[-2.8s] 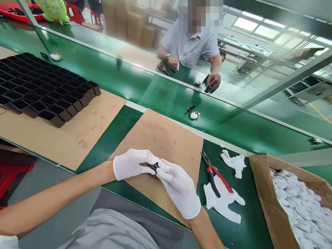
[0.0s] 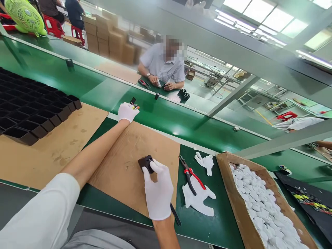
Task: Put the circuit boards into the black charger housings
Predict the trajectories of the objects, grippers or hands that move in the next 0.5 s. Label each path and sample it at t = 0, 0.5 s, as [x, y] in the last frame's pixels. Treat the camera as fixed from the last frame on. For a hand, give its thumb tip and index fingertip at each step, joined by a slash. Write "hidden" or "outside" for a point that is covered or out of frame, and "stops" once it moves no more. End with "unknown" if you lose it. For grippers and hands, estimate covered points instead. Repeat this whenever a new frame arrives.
black charger housing: [146, 164] [151, 144]
circuit board with black end cap: [134, 107] [131, 130]
left hand: [137, 109]/[133, 107] [134, 135]/[132, 130]
right hand: [148, 169]/[152, 160] [150, 139]/[152, 134]

